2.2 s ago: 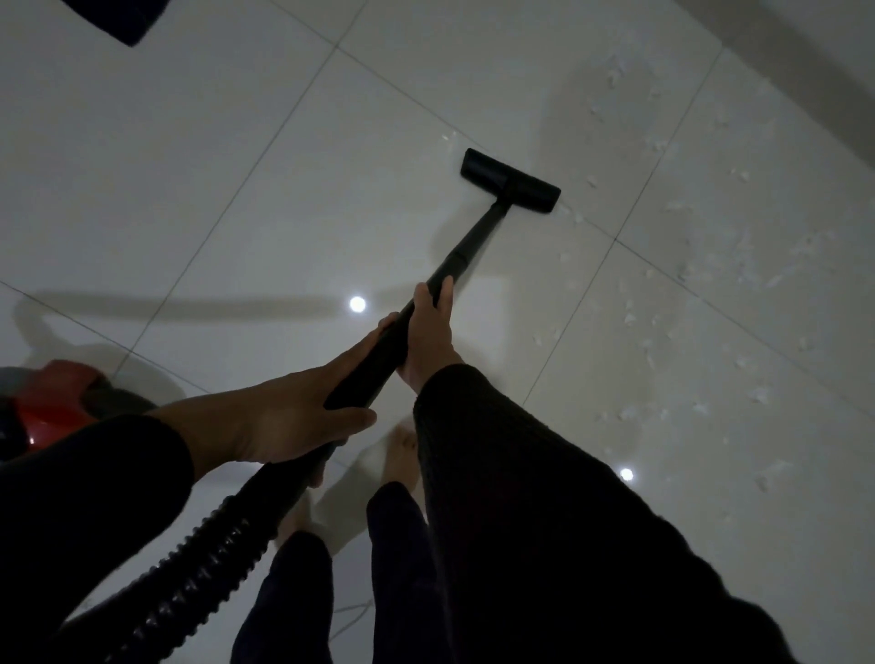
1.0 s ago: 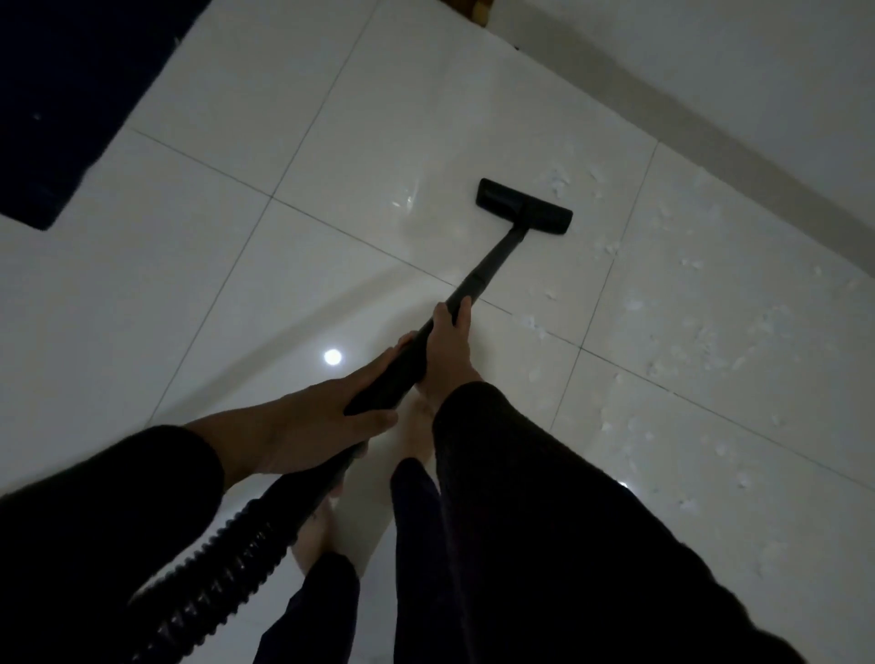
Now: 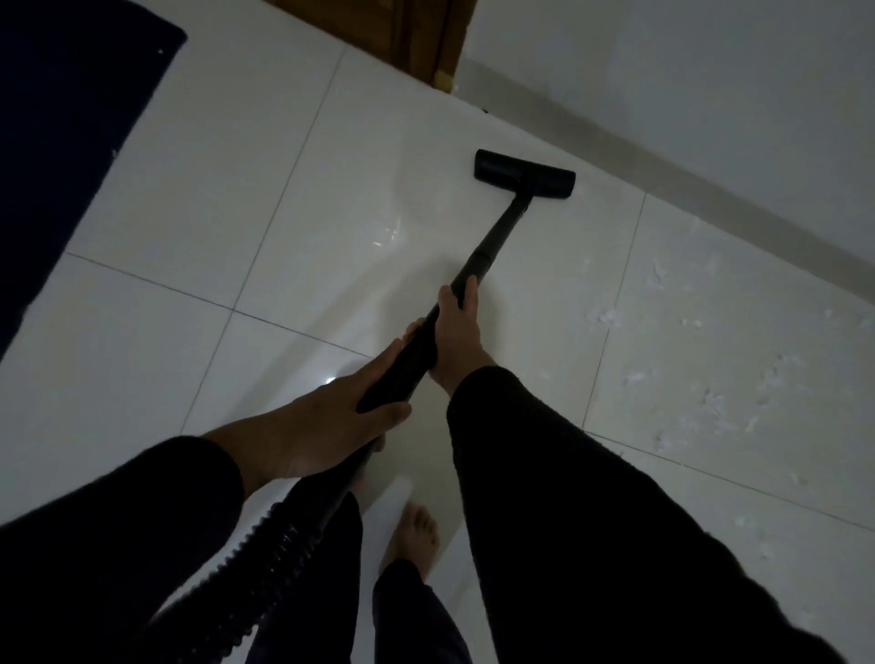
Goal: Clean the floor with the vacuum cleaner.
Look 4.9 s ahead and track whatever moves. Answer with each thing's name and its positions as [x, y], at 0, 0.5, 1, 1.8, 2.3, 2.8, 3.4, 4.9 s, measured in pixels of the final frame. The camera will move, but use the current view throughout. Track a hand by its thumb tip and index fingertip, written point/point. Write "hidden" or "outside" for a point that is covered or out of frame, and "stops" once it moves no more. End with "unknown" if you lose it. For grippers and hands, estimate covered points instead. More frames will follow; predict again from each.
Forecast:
black vacuum cleaner wand with hose and floor nozzle: [425, 340] [448, 289] [548, 303] [610, 407] [569, 490] [535, 572] outside outside
left hand: [411, 400]/[412, 320] [432, 330]/[431, 266] [552, 342]/[543, 280] [644, 476]/[618, 394] [591, 583]/[568, 485] outside/[545, 581] outside outside
right hand: [438, 292]/[463, 280] [463, 251]/[489, 240] [558, 264]/[577, 255] [606, 357]/[619, 333] [576, 428]/[592, 402] [547, 495]/[567, 468] [552, 607]/[570, 562] outside

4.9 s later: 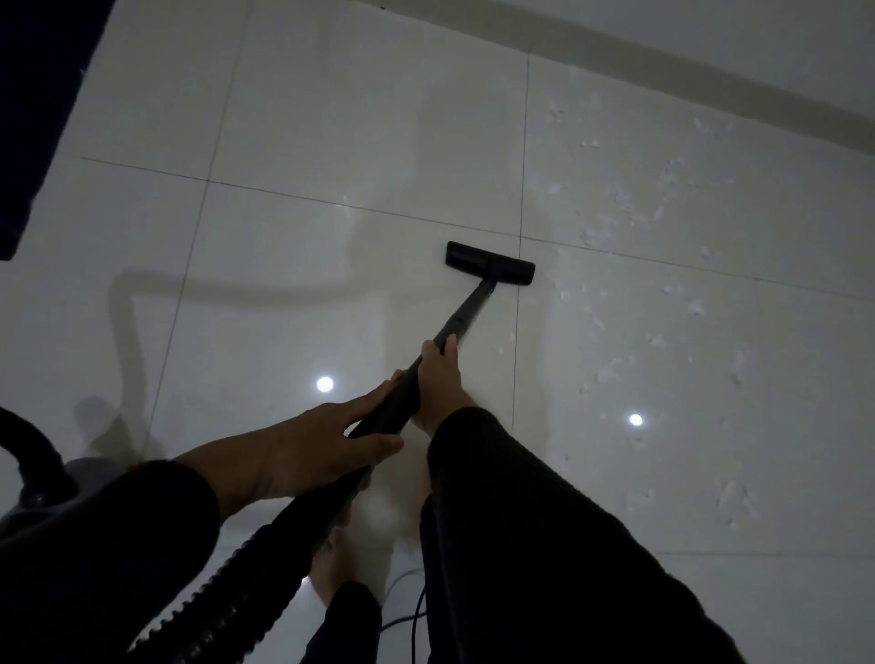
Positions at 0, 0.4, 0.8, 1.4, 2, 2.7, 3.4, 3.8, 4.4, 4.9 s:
black vacuum cleaner wand with hose and floor nozzle: [409, 389] [395, 462] [417, 554] [406, 654] outside outside outside outside outside outside
left hand: [405, 434]/[410, 362] [386, 526]/[407, 444] [415, 650]/[433, 575] outside outside outside outside outside outside outside
right hand: [422, 351]/[444, 336] [412, 410]/[440, 390] [430, 482]/[454, 454] [426, 566]/[453, 533] outside/[398, 642] outside outside outside outside outside

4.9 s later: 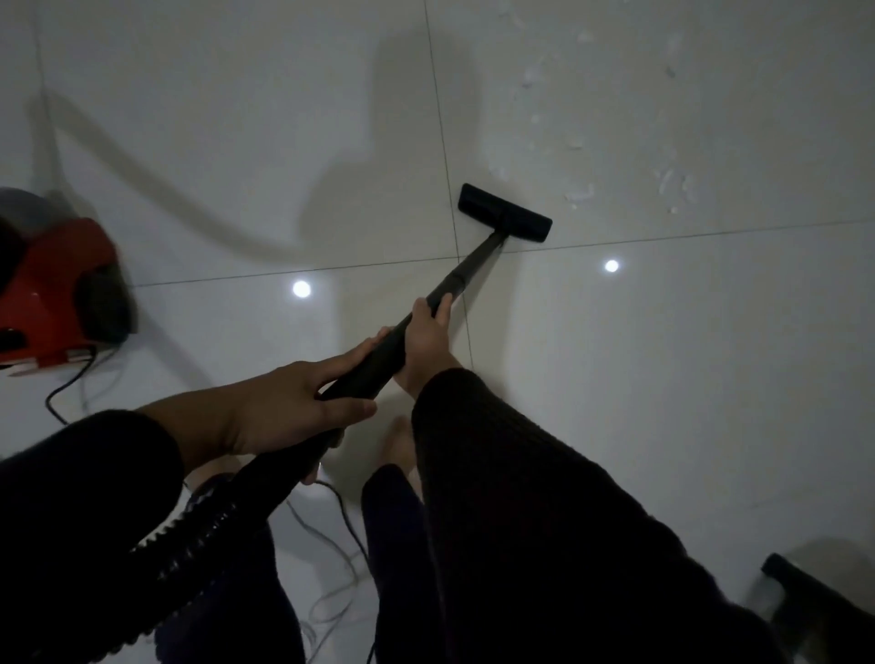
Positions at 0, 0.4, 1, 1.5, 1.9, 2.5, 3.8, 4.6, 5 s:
black vacuum cleaner wand with hose and floor nozzle: [396, 345] [425, 300] [427, 179] [489, 101] [516, 40] outside outside outside outside
left hand: [379, 396]/[387, 318] [419, 338]/[421, 267] [429, 188]/[426, 119] [507, 92]/[493, 17] [545, 26]/outside outside outside outside outside
right hand: [414, 302]/[438, 294] [436, 262]/[457, 255] [434, 146]/[463, 157] [483, 81]/[503, 90] [500, 26]/[518, 34] outside outside outside outside

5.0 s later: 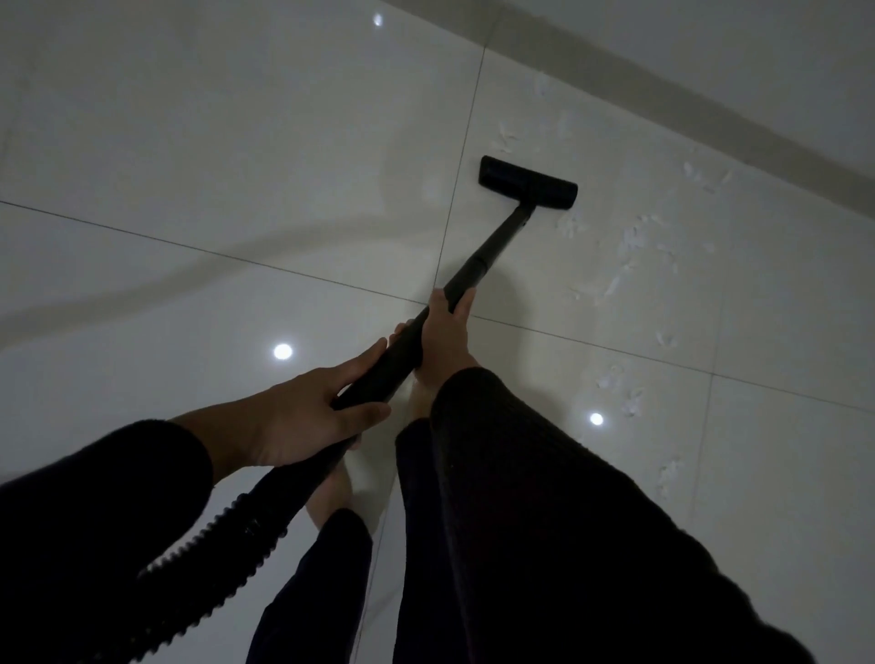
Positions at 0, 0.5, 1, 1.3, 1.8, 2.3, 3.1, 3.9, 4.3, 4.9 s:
black vacuum cleaner wand with hose and floor nozzle: [412, 345] [447, 244] [487, 171] [524, 166] [558, 188] [529, 281] [533, 451] [546, 563] [531, 626] outside
left hand: [391, 403]/[393, 326] [435, 277]/[430, 218] [484, 190]/[472, 141] [528, 176]/[513, 136] [568, 201]/[551, 159] [537, 308]/[535, 251] [551, 529]/[539, 439] outside/[553, 569] outside/[538, 640] outside
right hand: [429, 293]/[463, 287] [461, 204]/[491, 201] [496, 138]/[524, 141] [532, 135]/[557, 142] [565, 155]/[589, 161] [540, 243]/[568, 245] [539, 392]/[569, 377] [551, 491]/[565, 466] [541, 550]/[553, 523] outside/[531, 630]

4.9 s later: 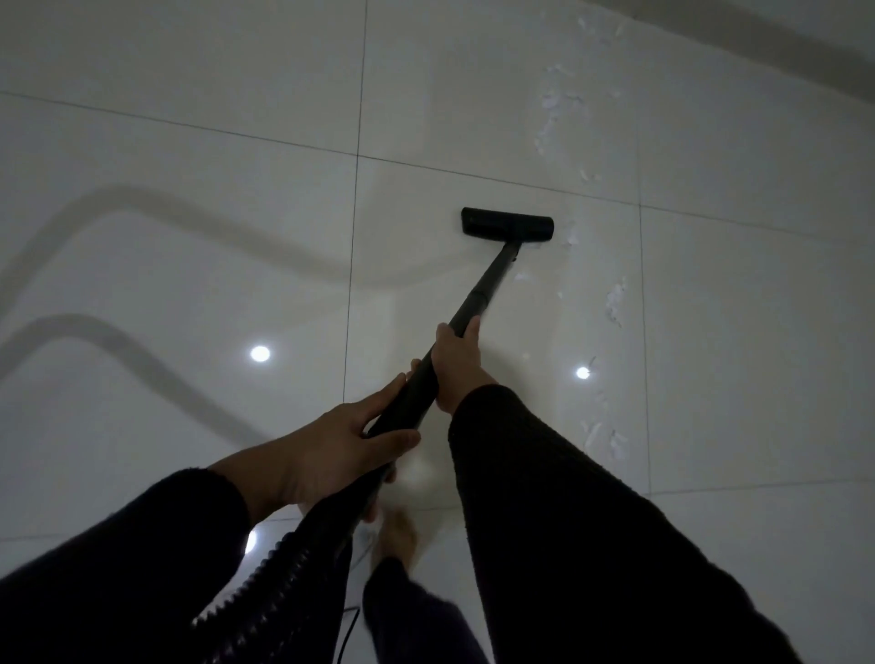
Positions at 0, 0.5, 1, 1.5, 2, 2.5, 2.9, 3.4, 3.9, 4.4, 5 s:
black vacuum cleaner wand with hose and floor nozzle: [425, 381] [455, 456] [461, 524] [443, 594] outside outside outside outside outside outside outside
left hand: [422, 431]/[418, 356] [460, 535]/[447, 450] [470, 617]/[453, 521] outside/[435, 600] outside outside outside outside outside outside outside
right hand: [444, 330]/[462, 320] [464, 399]/[489, 378] [475, 453]/[489, 429] [456, 520]/[493, 486] [419, 614]/[448, 576] outside/[463, 658] outside outside outside outside outside/[597, 659]

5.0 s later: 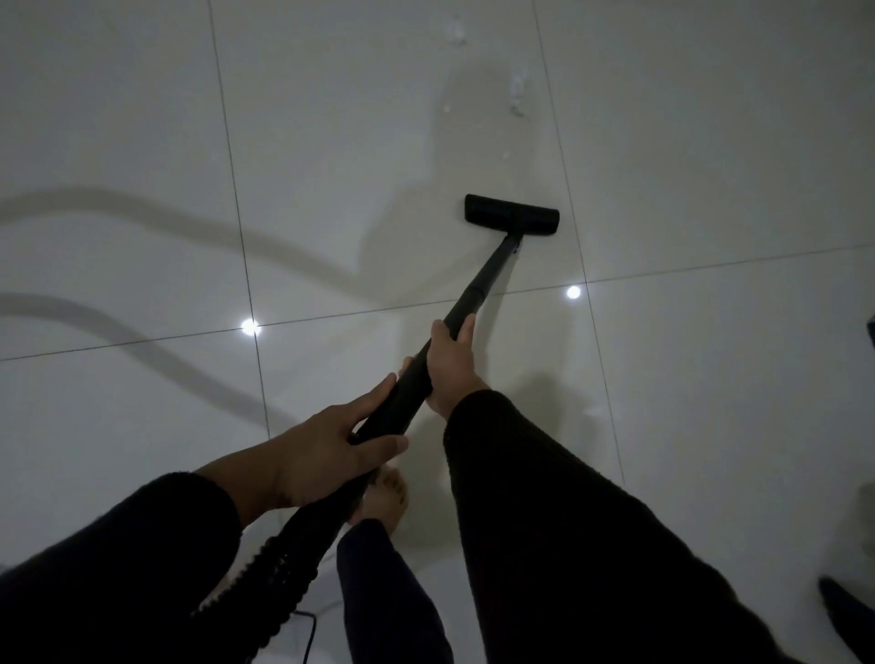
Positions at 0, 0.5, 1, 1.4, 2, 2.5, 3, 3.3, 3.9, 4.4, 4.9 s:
black vacuum cleaner wand with hose and floor nozzle: [420, 376] [426, 323] [404, 252] [417, 207] [449, 109] [454, 77] [419, 24] outside outside outside outside
left hand: [410, 437]/[404, 361] [422, 371]/[406, 306] [396, 286]/[383, 230] [410, 228]/[395, 177] [457, 111]/[430, 75] [470, 69]/[437, 39] [430, 12]/outside outside outside outside outside
right hand: [433, 325]/[467, 314] [432, 277]/[463, 266] [413, 210]/[445, 205] [424, 171]/[455, 170] [445, 78]/[470, 76] [448, 53]/[471, 52] [417, 2]/[441, 6] outside outside outside outside

